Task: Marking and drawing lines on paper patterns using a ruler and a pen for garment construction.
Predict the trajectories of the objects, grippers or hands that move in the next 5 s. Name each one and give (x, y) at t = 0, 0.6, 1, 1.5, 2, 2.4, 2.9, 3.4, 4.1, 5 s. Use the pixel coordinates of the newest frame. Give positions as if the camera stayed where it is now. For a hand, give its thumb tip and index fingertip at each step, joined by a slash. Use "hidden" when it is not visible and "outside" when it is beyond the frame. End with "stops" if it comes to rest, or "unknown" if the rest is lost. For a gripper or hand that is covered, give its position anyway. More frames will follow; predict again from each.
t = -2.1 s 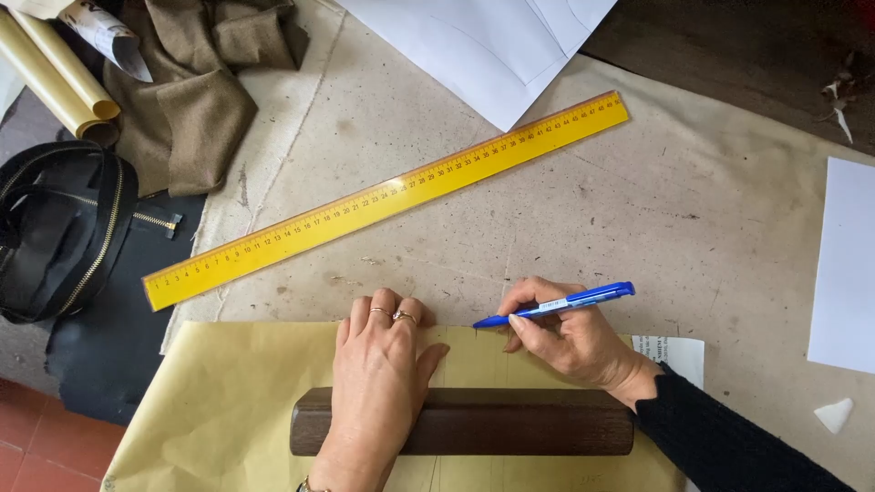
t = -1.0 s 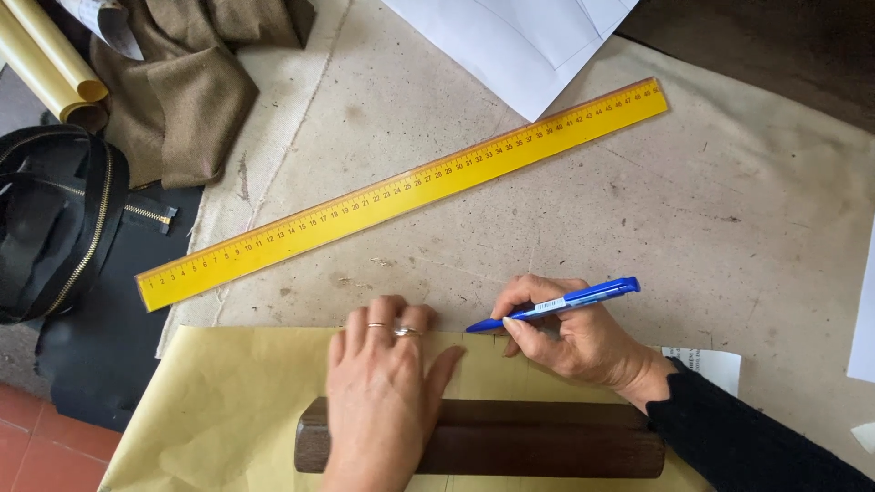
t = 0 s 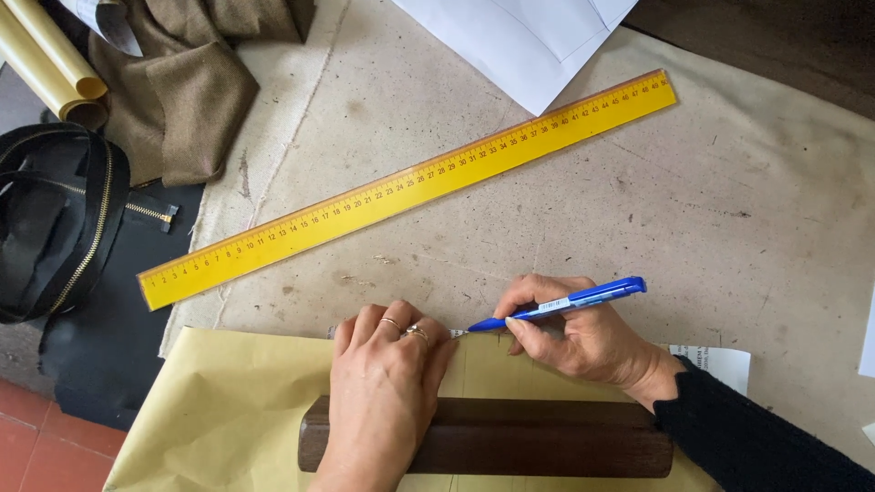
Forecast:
blue ballpoint pen: (561, 305) (559, 303) (558, 302) (564, 290) (764, 385) (782, 490) (739, 465) (727, 446) (772, 459) (729, 444)
dark wooden block weight: (485, 436) (485, 436) (485, 436) (485, 436) (485, 436) (474, 441) (468, 428) (465, 421) (458, 414) (478, 423)
left hand: (453, 336)/(436, 345) (451, 332)/(434, 343) (451, 332)/(433, 346) (453, 336)/(430, 345) (495, 390)/(474, 377) (532, 472)/(510, 400) (489, 460)/(511, 389) (470, 452)/(505, 387) (468, 449)/(501, 381) (476, 456)/(512, 393)
right hand: (509, 326)/(497, 327) (506, 324)/(495, 327) (506, 325)/(497, 328) (514, 314)/(503, 313) (703, 353)/(679, 323) (737, 454)/(725, 419) (671, 455)/(720, 410) (662, 447)/(708, 401) (719, 438)/(748, 412) (677, 433)/(703, 419)

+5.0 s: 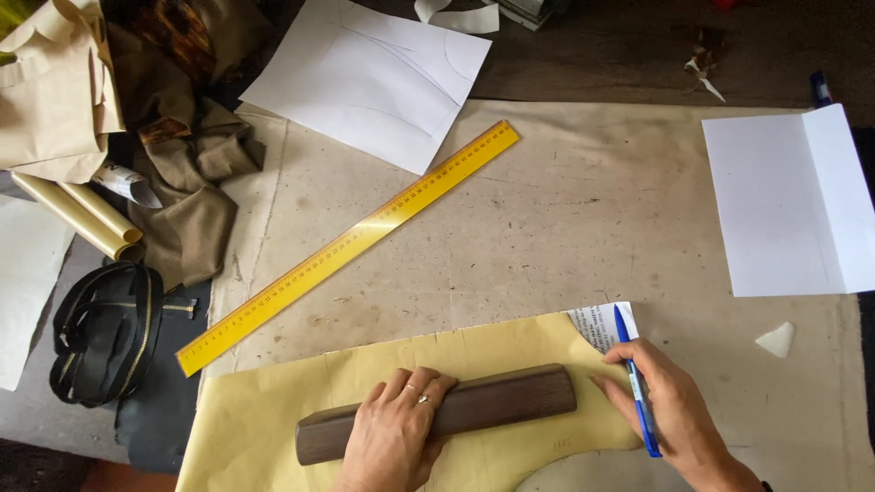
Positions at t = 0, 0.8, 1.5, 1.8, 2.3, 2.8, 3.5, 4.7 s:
blue ballpoint pen: (636, 381) (641, 383) (487, 365) (486, 365) (503, 351) (700, 373) (657, 405) (651, 374)
dark wooden block weight: (437, 413) (420, 246) stops
yellow paper garment pattern: (410, 417) (410, 417) (391, 436) (392, 436) (392, 436) (382, 446) (142, 221) (187, 207)
white printed paper strip: (599, 325) (599, 325) (599, 325) (599, 325) (599, 325) (599, 325) (485, 398) (486, 395)
left hand: (437, 438)/(451, 379) (415, 283)/(408, 242) (407, 377)/(397, 362) (408, 375)/(397, 363) (403, 373)/(390, 347) (394, 377)/(382, 376) (97, 155)/(73, 101) (365, 251)/(338, 241)
right hand: (598, 384)/(611, 367) (612, 371)/(599, 350) (451, 362)/(446, 351) (449, 361)/(446, 351) (467, 352)/(456, 342) (665, 348)/(654, 328) (626, 395)/(639, 359) (598, 378)/(646, 335)

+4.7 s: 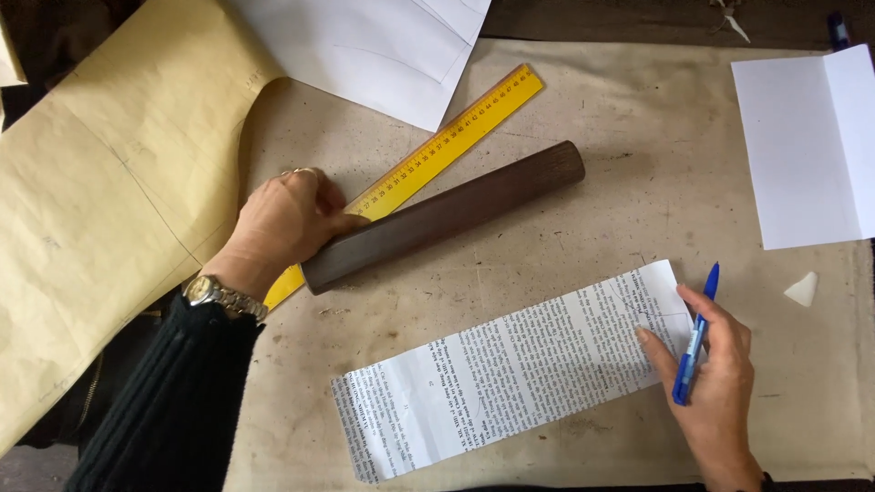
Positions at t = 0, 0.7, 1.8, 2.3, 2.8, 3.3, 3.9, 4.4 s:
blue ballpoint pen: (696, 335) (733, 300) (542, 366) stops
long yellow ruler: (372, 208) (365, 143) (297, 427) (273, 415) stops
white printed paper strip: (513, 370) (541, 350) (548, 343) stops
left hand: (370, 225)/(334, 214) (392, 97)/(405, 75) (301, 416)/(293, 413) (367, 395)/(363, 376) (365, 390)/(361, 373) stops
right hand: (639, 344)/(686, 295) (697, 292)/(714, 265) (517, 359)/(512, 328) stops

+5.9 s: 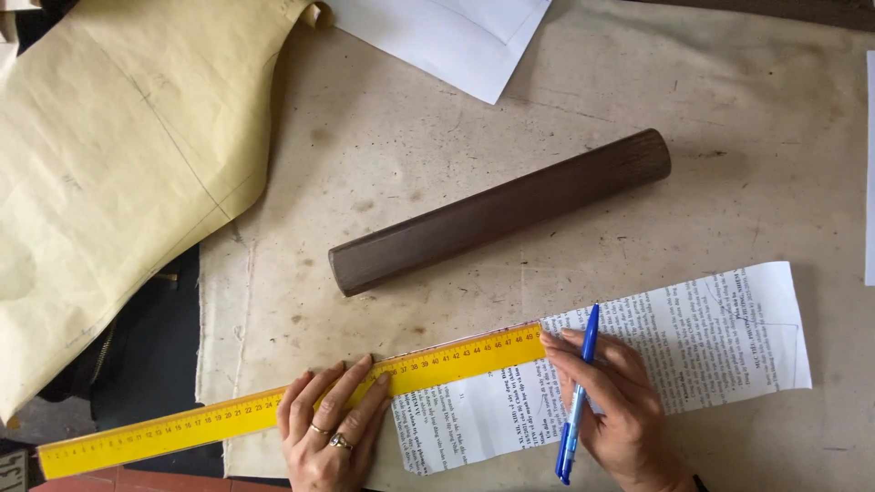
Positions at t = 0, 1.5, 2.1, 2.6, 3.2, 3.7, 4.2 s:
blue ballpoint pen: (578, 395) (643, 389) (622, 395) (630, 404) (673, 435) (639, 435) (591, 454)
long yellow ruler: (298, 402) (313, 399) (311, 397) (308, 400) (308, 401) (324, 389) (311, 345)
left hand: (385, 394)/(384, 378) (529, 441)/(524, 357) (538, 447)/(530, 358) (534, 448)/(532, 357) (526, 437)/(529, 356) (345, 400)/(337, 366) (438, 398)/(264, 347)
right hand: (548, 381)/(557, 347) (601, 370)/(580, 340) (580, 375)/(566, 344) (580, 378)/(568, 355) (613, 407)/(592, 389) (585, 430)/(594, 395) (517, 471)/(553, 440)

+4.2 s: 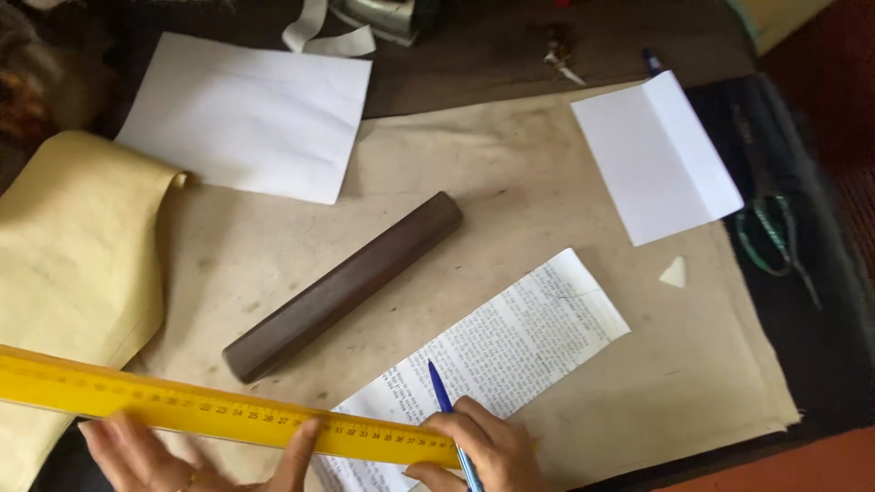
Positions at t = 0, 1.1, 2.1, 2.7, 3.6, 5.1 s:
blue ballpoint pen: (455, 430) (649, 237) (559, 331) (591, 330) (584, 331) (548, 347)
long yellow ruler: (191, 407) (217, 259) (292, 460) (274, 425) (197, 391) (297, 478)
dark wooden block weight: (346, 287) (320, 264) (291, 265) (291, 265) (212, 292) (214, 288)
white printed paper strip: (469, 380) (495, 339) (458, 305) stops
left hand: (312, 423)/(139, 404) (293, 316)/(236, 286) (286, 457)/(284, 463) (324, 423)/(266, 390) (226, 406)/(174, 371) (330, 458)/(305, 455)
right hand: (402, 465)/(424, 431) (614, 239)/(602, 236) (534, 320)/(511, 311) (560, 320)/(559, 306) (553, 328)/(556, 311) (516, 346)/(508, 335)

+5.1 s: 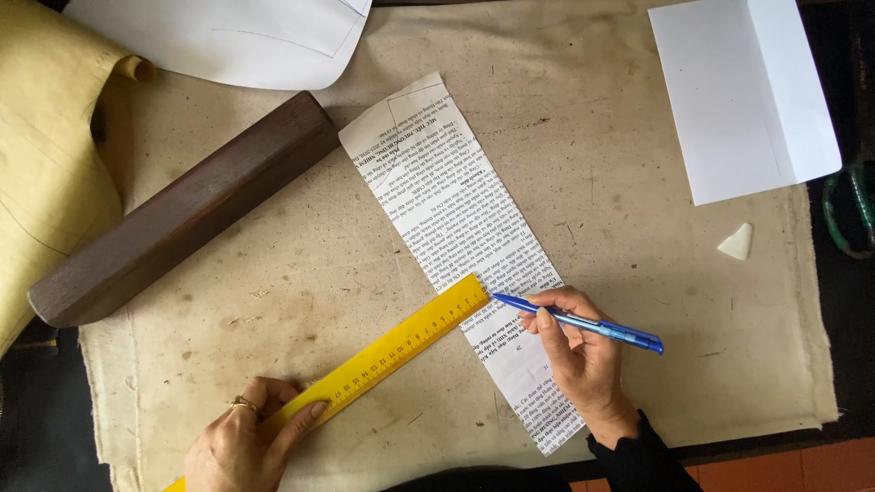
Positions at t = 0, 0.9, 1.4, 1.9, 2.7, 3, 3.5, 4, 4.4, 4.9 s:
blue ballpoint pen: (578, 323) (579, 324) (578, 326) (563, 420) (581, 300) (599, 268) (604, 264) (604, 262) (604, 262) (622, 258)
long yellow ruler: (280, 425) (284, 422) (284, 422) (339, 413) (438, 398) (428, 371) (429, 368) (427, 366) stops
right hand: (540, 317)/(531, 302) (536, 321)/(528, 306) (537, 321)/(527, 309) (521, 397)/(487, 369) (564, 323)/(545, 299) (575, 305)/(567, 252) (575, 298)/(575, 249) (575, 295)/(575, 248) (574, 291)/(575, 248) (592, 268)/(577, 239)

